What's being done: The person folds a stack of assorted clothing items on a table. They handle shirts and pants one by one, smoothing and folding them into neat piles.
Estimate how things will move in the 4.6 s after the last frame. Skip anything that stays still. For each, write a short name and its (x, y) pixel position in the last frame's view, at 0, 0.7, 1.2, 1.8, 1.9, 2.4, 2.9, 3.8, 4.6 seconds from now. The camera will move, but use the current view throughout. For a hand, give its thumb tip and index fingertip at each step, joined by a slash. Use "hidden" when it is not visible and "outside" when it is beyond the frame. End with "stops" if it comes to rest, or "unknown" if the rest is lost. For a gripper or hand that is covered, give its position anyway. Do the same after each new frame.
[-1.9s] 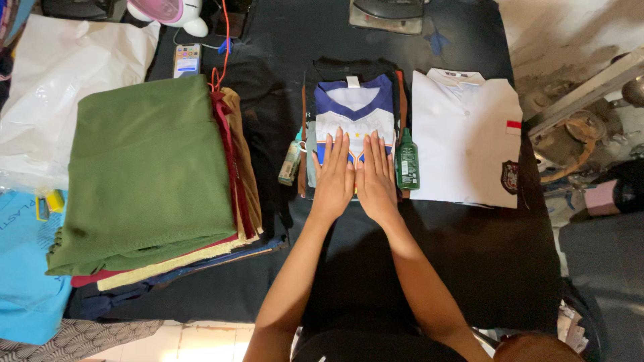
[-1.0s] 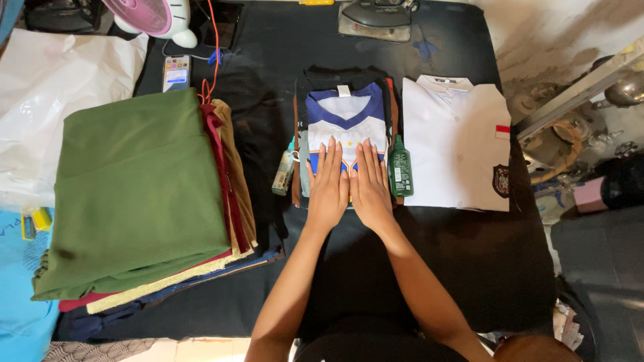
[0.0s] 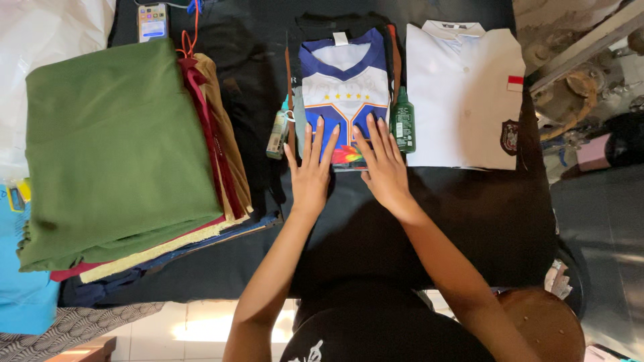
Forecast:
green spray bottle: (404, 123) (404, 123) (404, 123) (404, 123) (404, 123) (404, 123) (404, 123) (414, 132) (389, 105)
left hand: (318, 165)/(336, 128) (323, 196)/(337, 156) (317, 225)/(193, 216) (307, 216)/(237, 193) (307, 216)/(240, 191) (291, 186)/(238, 161) (237, 181)/(171, 142) (351, 152)/(327, 122) (374, 148)/(348, 116)
right hand: (365, 173)/(356, 129) (369, 194)/(356, 158) (326, 152)/(336, 114) (329, 151)/(336, 114) (329, 151)/(336, 113) (333, 153)/(340, 115) (329, 151)/(336, 115) (411, 132)/(418, 118) (379, 109)/(371, 78)

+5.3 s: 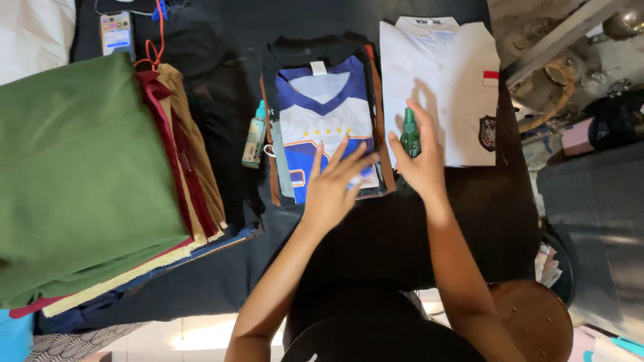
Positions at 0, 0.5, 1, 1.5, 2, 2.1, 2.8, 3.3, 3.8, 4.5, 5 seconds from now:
green spray bottle: (411, 139) (391, 155) (416, 171) (378, 148) (418, 163) (421, 168) (375, 177) (396, 135) (428, 188) (376, 160) (365, 151)
blue and white jersey: (326, 131) (320, 142) (330, 141) (311, 140) (330, 144) (332, 143) (310, 147) (311, 148) (336, 144) (306, 149) (304, 147)
brown folded garment: (378, 111) (378, 111) (378, 111) (378, 111) (378, 111) (378, 111) (378, 111) (378, 111) (378, 111) (362, 131) (365, 131)
beige folded garment: hidden (373, 166) (373, 166) (345, 133) (349, 121) (349, 119) (354, 100) (357, 106) (381, 153) (352, 99) (351, 103)
black printed T-shirt: (315, 49) (315, 49) (315, 49) (315, 49) (315, 49) (315, 49) (339, 110) (355, 89) (367, 83) (357, 84) (349, 85)
left hand: (360, 186)/(367, 157) (338, 166)/(332, 138) (357, 185)/(364, 149) (321, 165)/(318, 145) (370, 204)/(367, 155) (369, 200)/(371, 154) (323, 161)/(324, 139) (341, 175)/(341, 148) (364, 189)/(371, 157) (313, 160)/(312, 135) (324, 163)/(321, 138)
right hand: (391, 132)/(409, 98) (377, 151)/(388, 123) (396, 166)/(414, 140) (366, 143)/(378, 114) (399, 151)/(417, 128) (400, 160)/(419, 133) (361, 170)/(368, 145) (381, 128)/(399, 100) (404, 179)/(424, 152) (360, 154)/(372, 129) (348, 148)/(360, 117)

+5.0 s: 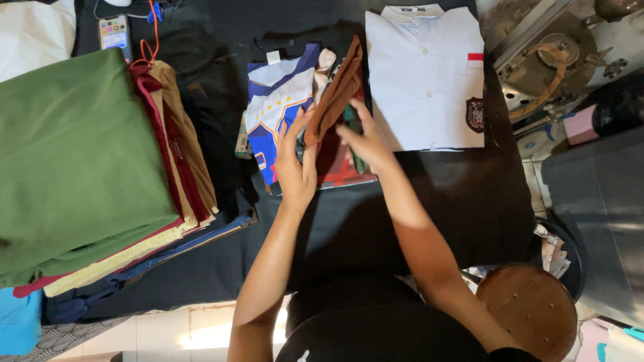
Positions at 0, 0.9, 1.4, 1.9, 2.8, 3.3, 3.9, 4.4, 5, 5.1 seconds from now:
green spray bottle: (353, 131) (419, 155) (355, 140) (367, 156) (393, 163) (422, 175) (345, 150) (363, 131) (432, 173) (448, 174)
blue and white jersey: (278, 111) (307, 118) (272, 110) (271, 110) (293, 122) (309, 123) (262, 113) (262, 113) (319, 126) (319, 126)
brown folded garment: (336, 93) (377, 112) (330, 89) (331, 90) (365, 112) (378, 120) (322, 89) (326, 95) (386, 113) (386, 113)
beige folded garment: (324, 68) (357, 112) (318, 68) (320, 68) (343, 98) (358, 112) (303, 72) (304, 80) (369, 108) (369, 108)
black printed T-shirt: (335, 66) (360, 73) hidden hidden (350, 76) (362, 80) (340, 83) (315, 86) (405, 126) (405, 126)
left hand: (311, 142)/(307, 117) (364, 170)/(366, 138) (308, 129)/(297, 110) (310, 133)/(298, 112) (355, 174)/(351, 140) (367, 187)/(372, 150) (308, 141)/(291, 121) (317, 147)/(305, 127) (373, 180)/(381, 146) (375, 181)/(383, 148)
right hand: (339, 131)/(350, 101) (401, 143)/(426, 109) (345, 136)/(358, 110) (362, 162)/(362, 129) (376, 154)/(394, 127) (405, 163)/(426, 137) (335, 152)/(346, 127) (354, 126)/(366, 105) (412, 160)/(441, 136) (432, 160)/(460, 139)

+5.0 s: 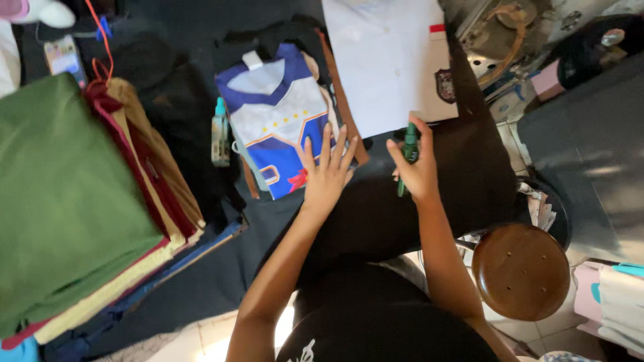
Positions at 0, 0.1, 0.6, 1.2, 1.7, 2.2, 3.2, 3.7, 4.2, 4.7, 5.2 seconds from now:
green spray bottle: (410, 153) (426, 151) (464, 150) (433, 50) (387, 52) hidden hidden hidden (483, 135) (484, 136) (454, 101)
white school shirt with badge: (390, 58) (390, 58) (390, 58) (390, 58) (390, 58) (390, 58) (382, 65) (392, 74) (394, 74) (392, 75) (373, 53)
navy folded shirt: hidden hidden hidden hidden hidden hidden (551, 40) (551, 40) (551, 40) (551, 40) (494, 45)
left hand: (354, 170)/(356, 135) (357, 171)/(359, 138) (381, 161)/(366, 131) (421, 140)/(421, 119) (412, 138)/(410, 109) (442, 148)/(441, 101) (404, 98)/(399, 71) (436, 137)/(443, 92) (433, 140)/(446, 99) (447, 136)/(450, 95) (398, 70)/(391, 58)
right hand: (388, 144)/(412, 116) (407, 140)/(431, 115) (481, 115)/(455, 131) (414, 45)/(431, 59) (371, 57)/(385, 54) (481, 75)/(470, 106) (454, 50)/(444, 71) (486, 70)/(468, 100) (502, 96)/(480, 121) (501, 99)/(479, 125) (450, 85)/(442, 95)

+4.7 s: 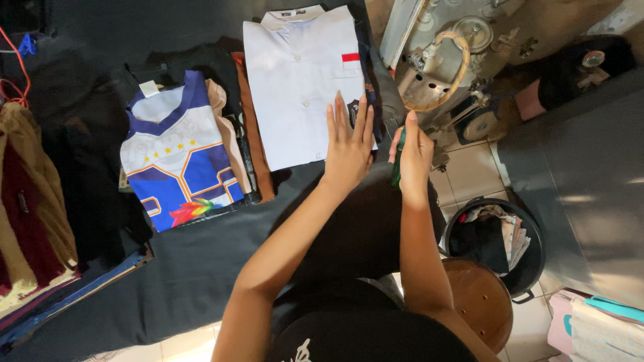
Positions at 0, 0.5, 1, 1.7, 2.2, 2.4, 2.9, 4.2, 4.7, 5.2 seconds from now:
green spray bottle: (399, 154) (367, 116) (357, 102) (382, 129) (400, 148) (404, 153) (395, 156) (410, 164) (379, 169) (392, 167)
white school shirt with badge: (306, 86) (271, 66) (264, 66) (287, 81) (302, 86) (301, 83) (301, 83) (305, 90) (287, 83) (281, 82)
navy folded shirt: (369, 90) (318, 81) (314, 79) (340, 94) (369, 83) (366, 81) (366, 81) (374, 95) (348, 69) (337, 67)
left hand: (371, 151)/(367, 109) (287, 88)/(286, 74) (283, 87)/(287, 76) (321, 101)/(321, 87) (367, 147)/(361, 99) (367, 154)/(361, 101) (355, 131)/(358, 96) (354, 159)/(366, 117) (335, 113)/(326, 76) (326, 108)/(318, 70)
right hand: (414, 115)/(396, 141) (357, 100)/(359, 109) (352, 54)/(340, 76) (369, 88)/(364, 109) (418, 106)/(399, 127) (423, 114)/(403, 135) (412, 114)/(391, 135) (431, 122)/(409, 145) (393, 109)/(377, 133) (373, 96)/(361, 117)

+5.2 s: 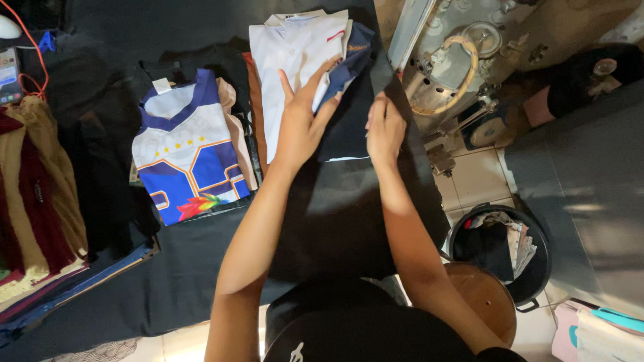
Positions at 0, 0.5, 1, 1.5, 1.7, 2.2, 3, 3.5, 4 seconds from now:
green spray bottle: (398, 164) (412, 162) (396, 157) (404, 161) (407, 163) (415, 168) hidden hidden (404, 168)
white school shirt with badge: (294, 75) (314, 91) (306, 86) (285, 73) (285, 75) (311, 89) (307, 81) (304, 67) (318, 92)
navy folded shirt: (350, 62) (381, 95) (373, 85) (333, 62) (339, 63) (375, 90) (367, 77) (353, 68) (383, 94)
left hand: (338, 101)/(332, 63) (364, 162)/(373, 118) (362, 136)/(361, 97) (330, 90)/(320, 54) (334, 98)/(325, 60) (367, 160)/(371, 114) (351, 126)/(349, 77) (338, 106)/(335, 58) (356, 167)/(377, 122)
right hand: (382, 94)/(370, 115) (441, 118)/(416, 142) (414, 115)/(396, 138) (362, 94)/(355, 118) (368, 92)/(361, 115) (434, 124)/(414, 146) (405, 122)/(390, 146) (375, 101)/(367, 117) (425, 124)/(405, 147)

